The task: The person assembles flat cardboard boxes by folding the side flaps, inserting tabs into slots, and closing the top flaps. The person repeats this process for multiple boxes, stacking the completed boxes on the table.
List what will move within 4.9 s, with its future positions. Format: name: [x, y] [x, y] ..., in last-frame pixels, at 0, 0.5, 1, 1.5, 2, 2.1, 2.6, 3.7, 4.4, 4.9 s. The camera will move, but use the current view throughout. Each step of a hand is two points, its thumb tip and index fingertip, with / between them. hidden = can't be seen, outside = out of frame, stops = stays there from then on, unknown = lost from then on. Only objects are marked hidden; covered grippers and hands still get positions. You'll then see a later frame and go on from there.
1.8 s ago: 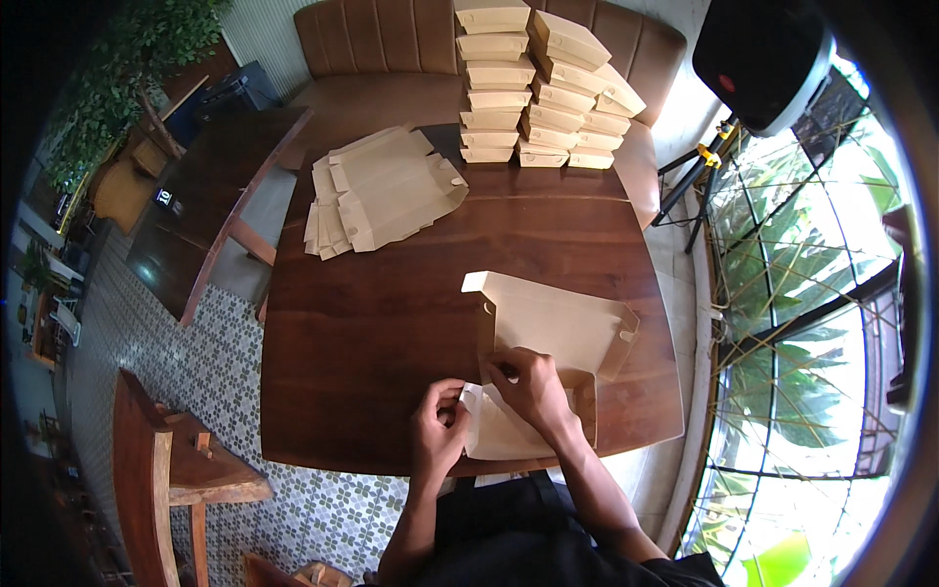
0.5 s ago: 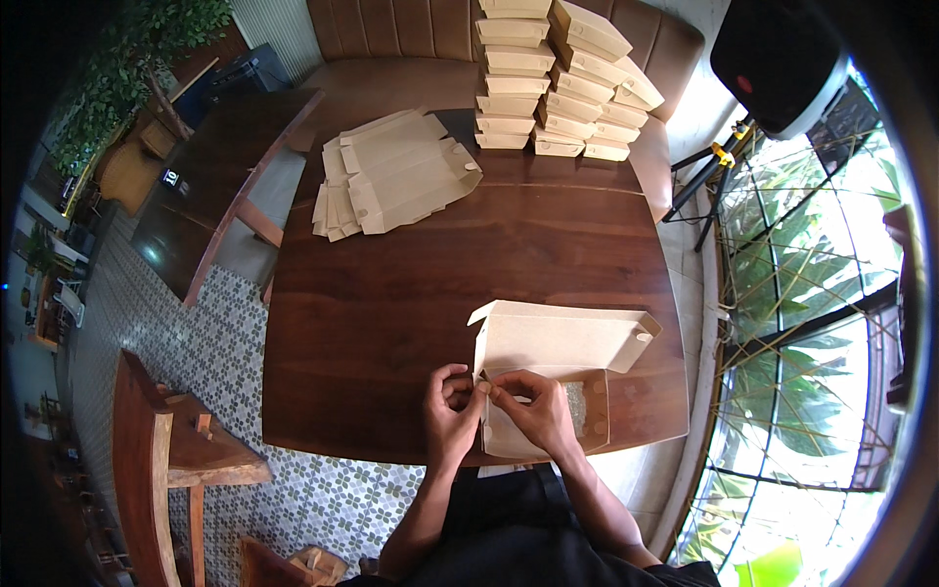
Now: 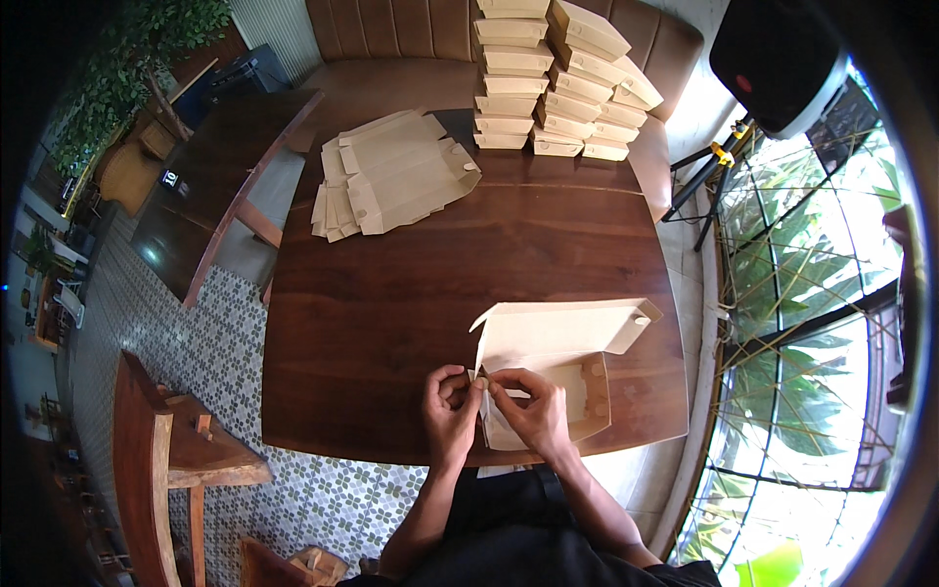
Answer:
brown cardboard clamshell box: [552, 371] [551, 371] [551, 369] [553, 370] [549, 369] [550, 369] [549, 371] [510, 348] [502, 360] [501, 359]
left hand: [478, 381]/[461, 368] [479, 381]/[464, 368] [478, 380]/[464, 369] [481, 382]/[468, 375] [481, 388]/[474, 381] [483, 387]/[474, 381] [487, 388]/[476, 382] [446, 368]/[442, 366] [593, 293]/[571, 334] [565, 322]/[555, 317]
right hand: [494, 387]/[493, 376] [494, 386]/[494, 376] [493, 391]/[491, 379] [490, 391]/[491, 384] [494, 386]/[493, 383] [492, 388]/[493, 385] [494, 385]/[496, 385] [597, 302]/[604, 289] [587, 322]/[593, 313] [581, 324]/[581, 319]

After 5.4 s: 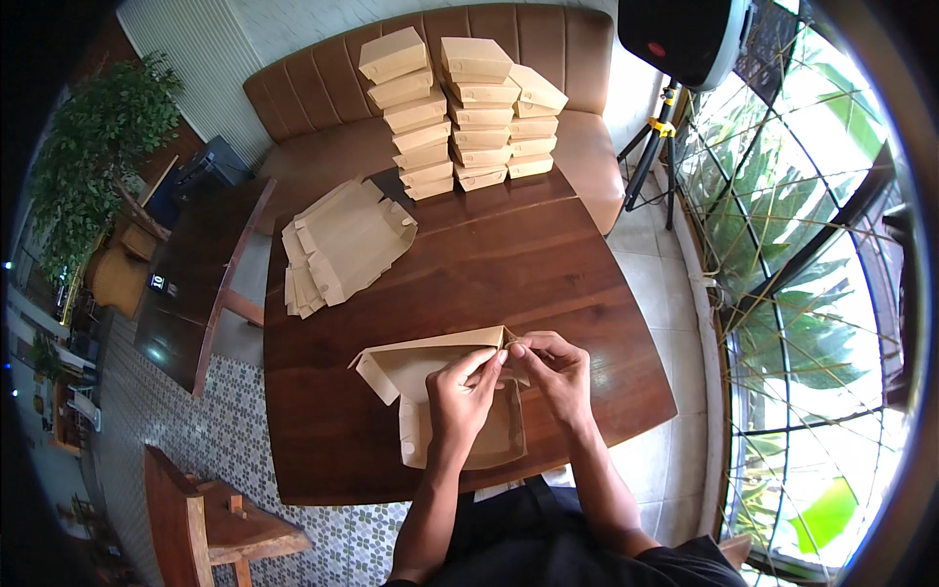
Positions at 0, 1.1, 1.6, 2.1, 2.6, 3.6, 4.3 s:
brown cardboard clamshell box: [449, 393] [448, 395] [444, 397] [432, 400] stops
left hand: [500, 355]/[498, 347] [493, 360]/[494, 348] [492, 360]/[487, 353] [481, 364]/[476, 354] [480, 366]/[477, 351] [495, 387]/[482, 352] [500, 388]/[486, 350]
right hand: [517, 350]/[514, 343] [508, 357]/[511, 351] [506, 357]/[508, 351] [495, 368]/[495, 354] [497, 366]/[494, 354] [497, 363]/[495, 349] [500, 361]/[503, 350]

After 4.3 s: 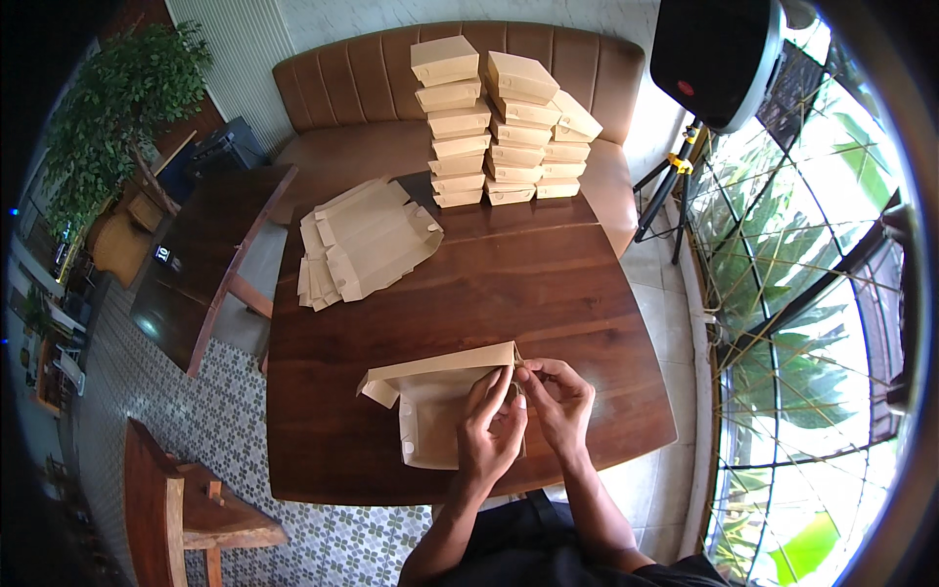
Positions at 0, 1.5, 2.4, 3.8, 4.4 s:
brown cardboard clamshell box: [450, 402] [492, 394] [521, 392] [527, 398] [529, 401]
left hand: [519, 400]/[510, 362] [415, 392]/[405, 382] [439, 398]/[439, 394] [464, 403]/[455, 407] [470, 412]/[456, 412]
right hand: [520, 374]/[523, 363] [565, 348]/[575, 342] [469, 397]/[475, 390] [482, 405]/[476, 398] [477, 407]/[474, 396]

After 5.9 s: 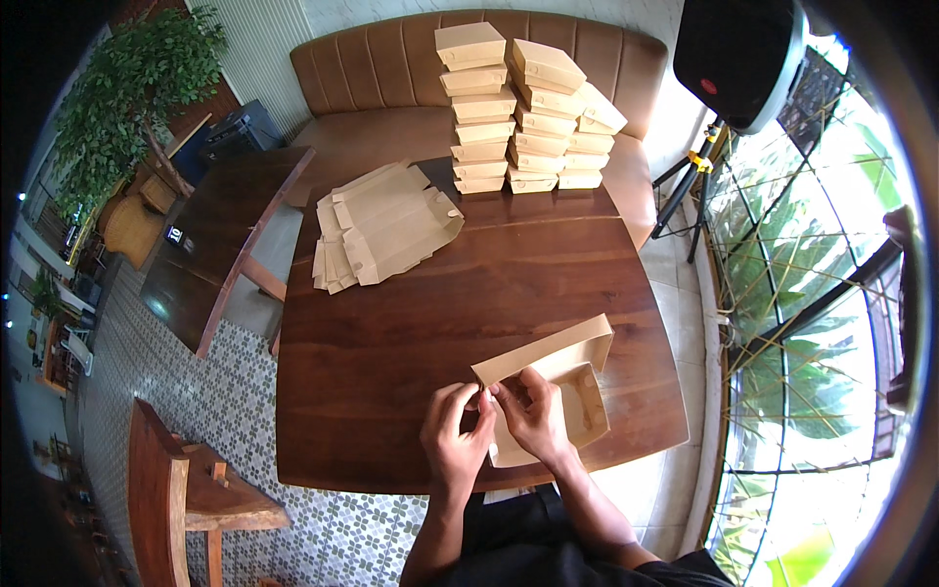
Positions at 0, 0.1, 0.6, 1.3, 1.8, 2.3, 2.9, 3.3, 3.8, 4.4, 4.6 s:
brown cardboard clamshell box: [546, 390] [542, 390] [503, 391] [501, 388] [498, 392] [507, 388] [510, 374] [507, 388] [508, 390] [511, 378] [510, 370]
left hand: [483, 396]/[476, 384] [476, 392]/[470, 381] [440, 362]/[430, 353] [437, 359]/[435, 360] [425, 364]/[419, 342] [432, 367]/[424, 352] [446, 370]/[441, 349] [450, 377]/[446, 350] [427, 373]/[431, 370] [463, 399]/[451, 396] [471, 401]/[463, 398]
right hand: [492, 388]/[495, 382] [492, 385]/[492, 381] [566, 382]/[583, 355] [549, 377]/[554, 369] [559, 373]/[562, 357] [570, 370]/[571, 353] [568, 363]/[571, 357] [569, 372]/[571, 349] [582, 376]/[576, 367] [566, 388]/[572, 379] [568, 381]/[572, 364]

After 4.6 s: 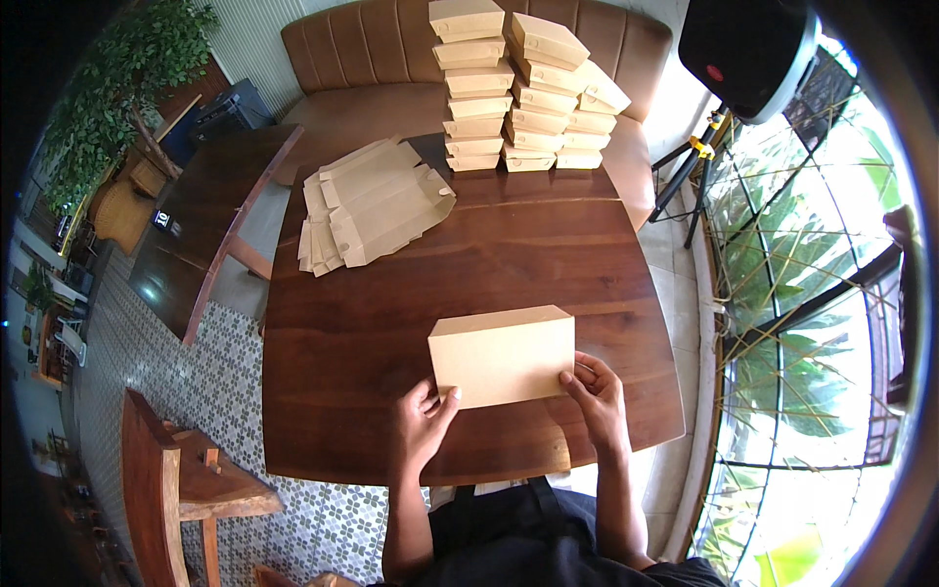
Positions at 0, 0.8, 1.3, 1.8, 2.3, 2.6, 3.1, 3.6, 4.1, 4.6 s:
brown cardboard clamshell box: [502, 358] [535, 388] [492, 420] [483, 420] [474, 428] [476, 425] stops
left hand: [461, 392]/[453, 387] [459, 438]/[403, 367] [490, 461]/[484, 406] [476, 467]/[488, 420] [455, 476]/[423, 441] [443, 474]/[411, 440] [493, 454]/[506, 405] [501, 449]/[515, 401] stops
right hand: [563, 372]/[567, 353] [560, 420]/[583, 377] [505, 453]/[507, 413] [497, 463]/[495, 427] [520, 443]/[528, 394] [536, 436]/[547, 393] [521, 449]/[523, 427] [528, 447]/[517, 439] [528, 442]/[521, 437] [521, 446]/[526, 431]

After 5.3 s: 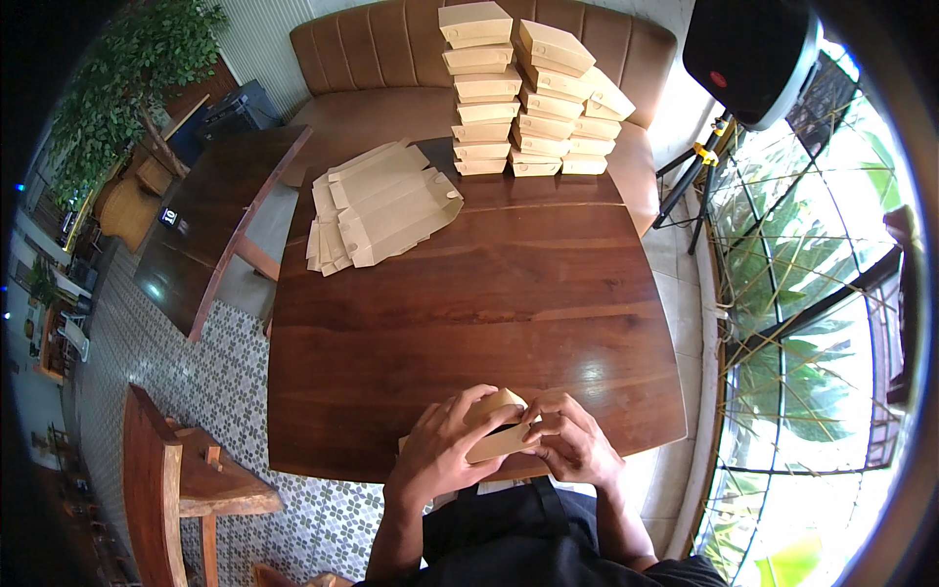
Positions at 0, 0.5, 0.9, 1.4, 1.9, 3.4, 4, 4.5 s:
brown cardboard clamshell box: [486, 429] [486, 428] [516, 394] [522, 393] [510, 389] [495, 348] [606, 293] [602, 223]
left hand: [498, 459]/[513, 409] [499, 456]/[519, 411] [526, 438]/[505, 389] [531, 429]/[520, 399] [519, 420]/[524, 403] [470, 383]/[441, 344] [506, 357]/[499, 332] [504, 355]/[499, 335]
right hand: [525, 449]/[527, 432] [523, 449]/[533, 430] [528, 449]/[562, 385] [533, 429]/[543, 353] [551, 415]/[535, 371] [539, 391]/[535, 363] [632, 313]/[634, 317] [625, 236]/[633, 251]

